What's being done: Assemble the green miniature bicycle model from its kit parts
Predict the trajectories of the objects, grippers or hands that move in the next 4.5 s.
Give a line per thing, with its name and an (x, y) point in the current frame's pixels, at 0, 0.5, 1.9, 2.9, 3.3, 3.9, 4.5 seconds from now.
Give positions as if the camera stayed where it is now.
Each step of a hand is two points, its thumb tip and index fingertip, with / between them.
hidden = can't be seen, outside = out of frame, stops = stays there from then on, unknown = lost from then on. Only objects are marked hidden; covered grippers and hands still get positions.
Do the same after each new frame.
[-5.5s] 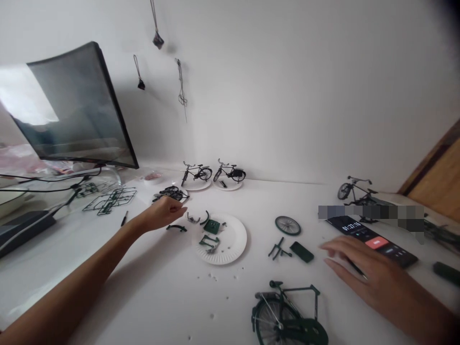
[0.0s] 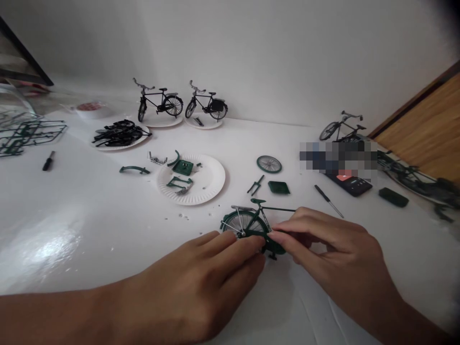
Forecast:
partly assembled green miniature bicycle: (257, 226) (259, 227) (236, 239) (227, 242) (222, 246) (219, 247) (217, 248)
small green chain guard cover: (273, 244) (273, 242) (245, 232) (240, 230) (237, 234) (236, 236) (235, 238)
left hand: (250, 284)/(261, 262) (252, 284)/(277, 266) (251, 221)/(260, 212) (253, 221)/(250, 217) (252, 232)/(254, 217) (244, 227)/(247, 221) (245, 232)/(248, 219)
right hand: (276, 231)/(275, 236) (283, 233)/(289, 244) (257, 228)/(252, 228) (252, 224)/(241, 218) (249, 228)/(242, 213) (245, 242)/(242, 214) (245, 249)/(239, 222)

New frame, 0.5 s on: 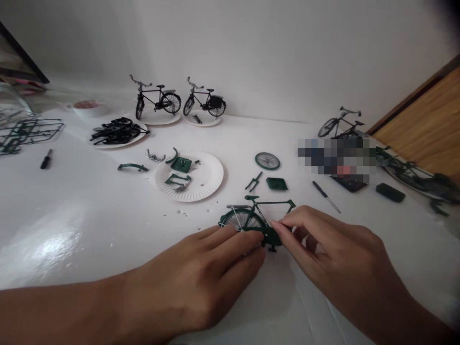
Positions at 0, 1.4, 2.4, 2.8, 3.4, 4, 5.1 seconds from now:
partly assembled green miniature bicycle: (255, 221) (233, 233) (224, 236) (219, 240) (216, 241) (215, 243) (224, 233)
small green chain guard cover: (270, 236) (242, 226) (238, 224) (235, 229) stops
left hand: (248, 275)/(273, 258) (248, 216)/(257, 207) (250, 216)/(247, 212) (249, 226)/(251, 212) (241, 221)/(244, 215) (242, 226)/(244, 213) (235, 255)/(240, 225)
right hand: (279, 227)/(286, 238) (254, 223)/(250, 223) (250, 218)/(238, 213) (246, 222)/(240, 208) (242, 236)/(240, 209) (242, 242)/(236, 217) (326, 180)/(327, 175)

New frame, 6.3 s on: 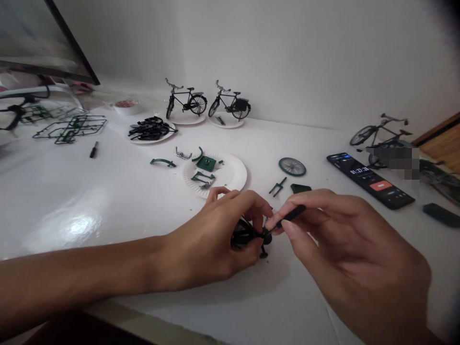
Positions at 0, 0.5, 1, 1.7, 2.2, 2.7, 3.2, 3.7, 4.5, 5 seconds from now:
thin black-handled screwdriver: (286, 218) (285, 219) (285, 214) (284, 215) (281, 214) (278, 214) (276, 223) (275, 216) (279, 220) (282, 217)
left hand: (258, 241)/(270, 223) (260, 239)/(269, 223) (259, 244)/(272, 222) (261, 246)/(274, 220) (260, 247)/(274, 216) (259, 246)/(274, 213) (260, 247)/(272, 216) (259, 248)/(271, 213) (261, 250)/(273, 214) (260, 251)/(272, 219)
right hand: (290, 226)/(294, 205) (289, 224)/(294, 203) (291, 219)/(294, 198) (289, 217)/(295, 199) (290, 211)/(282, 190) (283, 209)/(274, 195) (285, 211)/(275, 202) (288, 207)/(273, 192) (287, 208)/(279, 190) (283, 201)/(286, 194)

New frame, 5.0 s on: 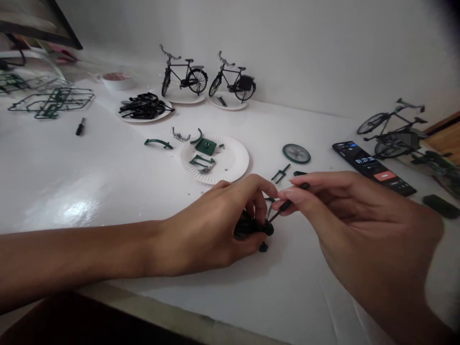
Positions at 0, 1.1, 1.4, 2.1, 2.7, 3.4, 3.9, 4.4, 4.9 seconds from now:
thin black-handled screwdriver: (288, 202) (286, 203) (286, 206) (284, 207) (284, 209) (282, 208) (284, 207) (281, 209) (286, 211)
left hand: (261, 237)/(276, 204) (262, 240)/(264, 229) (261, 242)/(263, 231) (262, 240)/(262, 229) (260, 241)/(260, 230) (259, 243)/(262, 230) (260, 241)/(263, 228) (260, 242)/(259, 231) (260, 241)/(261, 233)
right hand: (290, 186)/(295, 177) (294, 199)/(284, 177) (286, 197)/(296, 191) (293, 198)/(280, 180) (286, 198)/(289, 191) (294, 196)/(279, 190) (293, 193)/(274, 188) (281, 195)/(275, 202) (283, 198)/(293, 210)

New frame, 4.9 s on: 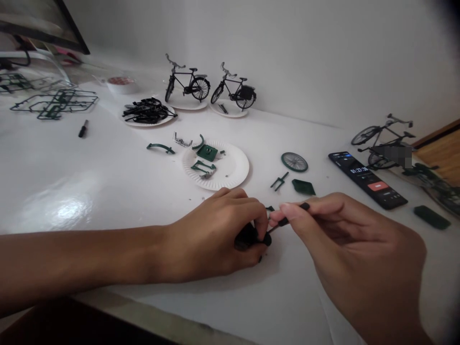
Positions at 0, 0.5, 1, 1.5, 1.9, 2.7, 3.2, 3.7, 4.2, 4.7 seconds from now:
partly assembled green miniature bicycle: (248, 237) (249, 234) (248, 234) (249, 234) (249, 236) (250, 236) (249, 235) (250, 235) (249, 235) (252, 227)
thin black-handled screwdriver: (286, 219) (287, 215) (285, 215) (289, 214) (285, 219) (286, 218) (287, 214) (286, 218) (285, 219) (311, 205)
left hand: (260, 248)/(261, 240) (263, 248)/(261, 228) (262, 249)/(252, 230) (263, 249)/(254, 232) (264, 249)/(253, 232) (263, 249)/(254, 234) (260, 247)/(253, 234) (262, 247)/(256, 235) (261, 246)/(255, 234) (261, 243)/(260, 227)
right hand: (283, 207)/(293, 219) (297, 204)/(274, 202) (295, 202)/(278, 204) (298, 205)/(284, 190) (286, 210)/(280, 208) (280, 209)/(296, 222) (282, 209)/(289, 214) (277, 215)/(277, 225) (279, 215)/(281, 229) (304, 199)/(303, 207)

